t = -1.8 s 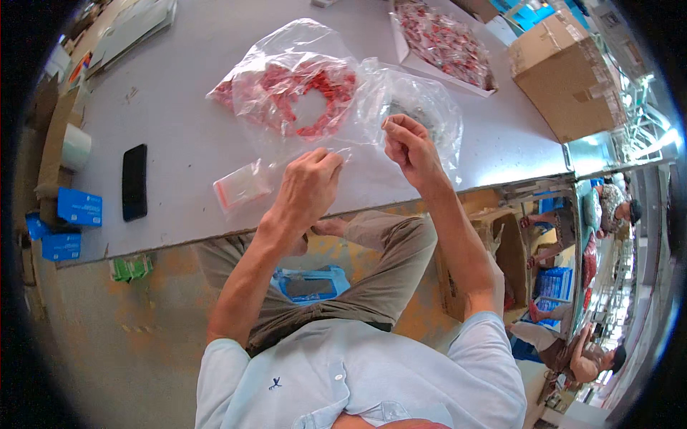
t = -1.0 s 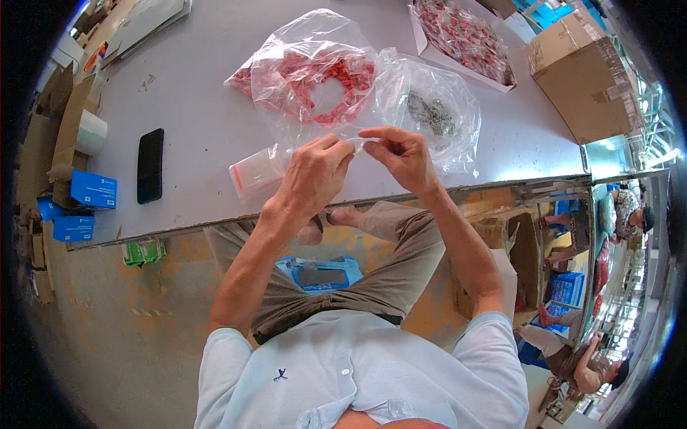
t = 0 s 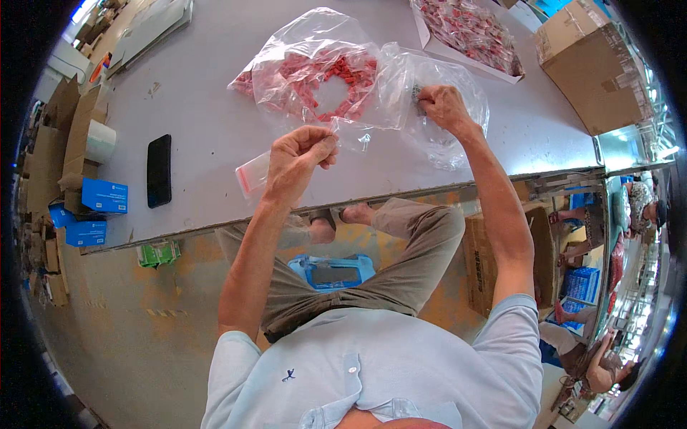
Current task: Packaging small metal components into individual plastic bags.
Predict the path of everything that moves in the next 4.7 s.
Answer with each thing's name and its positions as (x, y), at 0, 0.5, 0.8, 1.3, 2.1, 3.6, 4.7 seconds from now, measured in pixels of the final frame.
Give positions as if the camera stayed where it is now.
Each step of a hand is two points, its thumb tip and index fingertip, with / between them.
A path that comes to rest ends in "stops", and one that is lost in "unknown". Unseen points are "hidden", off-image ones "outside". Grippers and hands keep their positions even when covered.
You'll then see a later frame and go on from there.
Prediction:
small clear zip bag: (352, 139) (365, 134) (377, 140) (352, 143) (351, 134) (326, 144) (348, 150)
left hand: (331, 140)/(335, 137) (351, 149)/(355, 141) (360, 162)/(366, 151) (346, 158)/(348, 151) (353, 148)/(358, 142) (321, 147)/(325, 132) (333, 155)/(340, 144)
right hand: (426, 101)/(420, 98) (388, 142)/(385, 115) (382, 147)/(381, 126) (367, 93)/(368, 89) (324, 67)/(326, 67) (335, 148)/(334, 140) (353, 149)/(352, 151)

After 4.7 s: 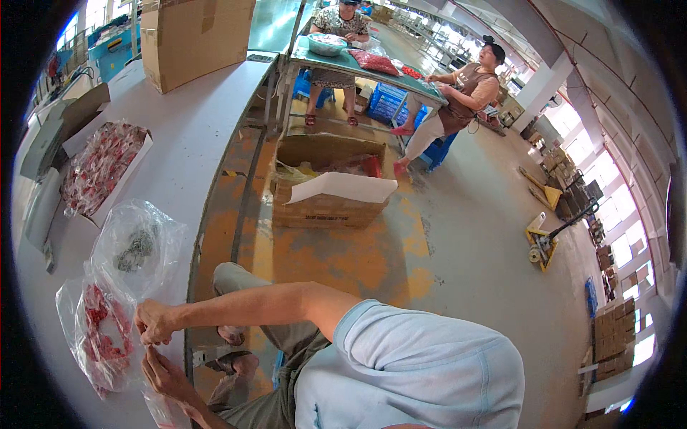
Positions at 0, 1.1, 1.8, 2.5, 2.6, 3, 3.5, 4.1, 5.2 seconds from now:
small clear zip bag: (151, 343) (137, 343) (136, 323) (133, 328) (137, 326) (138, 321) (152, 311) (162, 300) (164, 311)
left hand: (155, 355)/(148, 346) (144, 354)/(139, 346) (145, 341)/(140, 332) (140, 340)/(134, 332) (142, 339)/(136, 330) (147, 336)/(143, 327) (157, 328)/(153, 316) (168, 314)/(166, 302) (161, 322)/(159, 318)
right hand: (149, 341)/(152, 341) (139, 343)/(141, 341) (140, 331)/(137, 320) (129, 319)/(127, 313) (131, 322)/(128, 316) (146, 325)/(143, 315) (158, 314)/(156, 309) (159, 302)/(159, 296) (341, 117)/(347, 112)

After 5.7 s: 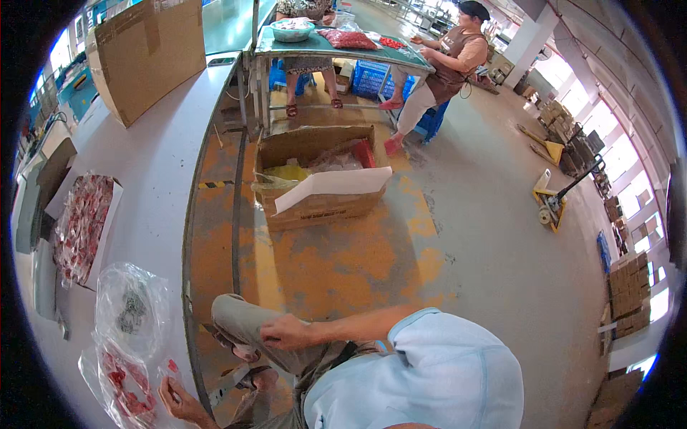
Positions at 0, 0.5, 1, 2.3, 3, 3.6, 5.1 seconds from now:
small clear zip bag: (171, 368) (172, 365) (171, 367) (169, 370) (168, 369) (176, 348) (199, 348)
left hand: (169, 381)/(165, 377) (176, 379)/(173, 375) (173, 382)/(169, 378) (171, 381)/(168, 378) (170, 380)/(167, 377) (171, 361)/(167, 356) (191, 354)/(191, 343)
right hand: (269, 335)/(263, 329) (360, 89)/(355, 85) (285, 341)/(286, 338) (281, 340)/(285, 336) (281, 339)/(284, 335) (219, 315)/(214, 310) (200, 335)/(199, 332)

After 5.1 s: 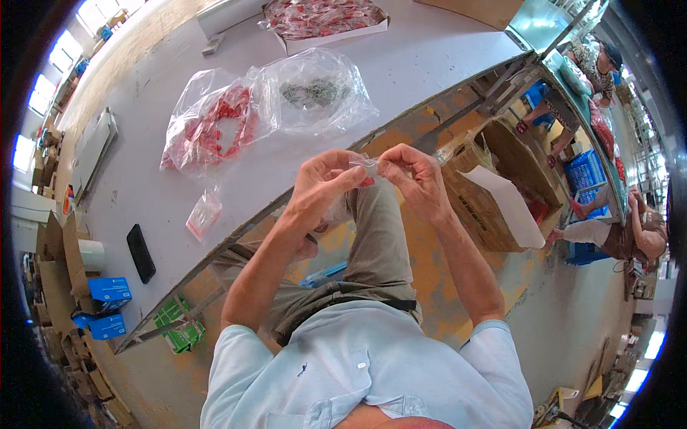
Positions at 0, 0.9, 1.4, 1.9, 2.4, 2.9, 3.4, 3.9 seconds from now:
small clear zip bag: (366, 172) (358, 180) (368, 178) (369, 182) (371, 185) (370, 185) (372, 189) (386, 181)
left hand: (358, 166)/(360, 161) (361, 168)/(356, 166) (367, 169)/(364, 169) (362, 169)/(360, 172) (368, 173)/(364, 172) (359, 171)/(357, 174) (362, 175)/(361, 176) (373, 167)/(375, 171)
right hand: (383, 166)/(381, 164) (373, 168)/(369, 165) (382, 172)/(380, 171) (382, 177)/(382, 174) (381, 177)/(381, 176) (385, 180)/(386, 179) (380, 189)/(381, 187) (404, 177)/(397, 169)

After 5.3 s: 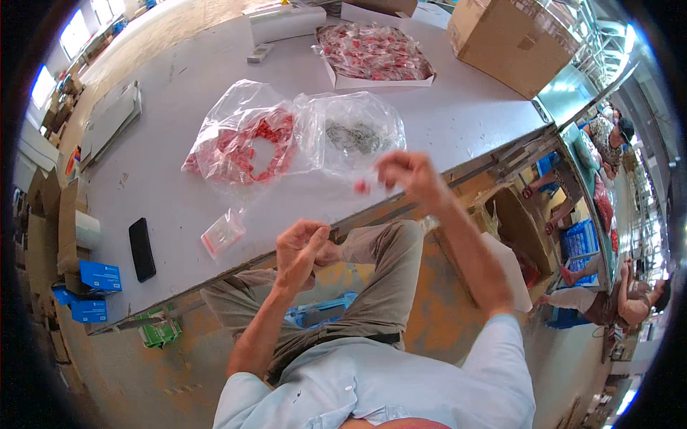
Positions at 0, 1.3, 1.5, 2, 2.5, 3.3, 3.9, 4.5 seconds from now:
left hand: (324, 229)/(328, 229) (262, 253)/(256, 253) (230, 245)/(224, 241) (218, 246)/(215, 239) (217, 243)/(213, 235) (228, 242)/(221, 234) (225, 246)/(216, 237) (246, 245)/(237, 230)
right hand: (384, 164)/(377, 162) (263, 213)/(256, 212) (256, 217)/(249, 216) (231, 225)/(237, 219) (232, 220)/(232, 218) (246, 222)/(246, 218) (246, 217)/(252, 217) (249, 216)/(255, 219)

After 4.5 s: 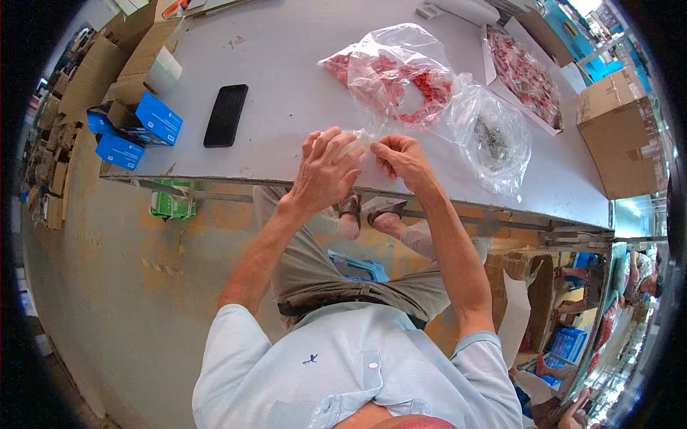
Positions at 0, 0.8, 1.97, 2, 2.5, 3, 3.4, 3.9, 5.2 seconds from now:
small clear zip bag: (367, 145) (409, 147) (447, 199) (449, 201) (462, 208) (462, 212) (465, 214) stops
left hand: (357, 170)/(360, 151) (356, 163)/(352, 141) (446, 195)/(436, 196) (448, 198)/(438, 198) (458, 210)/(456, 205) (459, 209)/(454, 212) (459, 212)/(458, 214) (463, 218)/(459, 221) (459, 216)/(456, 215)
right hand: (373, 145)/(375, 151) (423, 153)/(419, 154) (459, 204)/(463, 203) (461, 205)/(464, 205) (471, 215)/(471, 216) (469, 219)/(470, 221) (472, 221)/(471, 222) (458, 228)/(466, 226) (470, 225)/(472, 230)

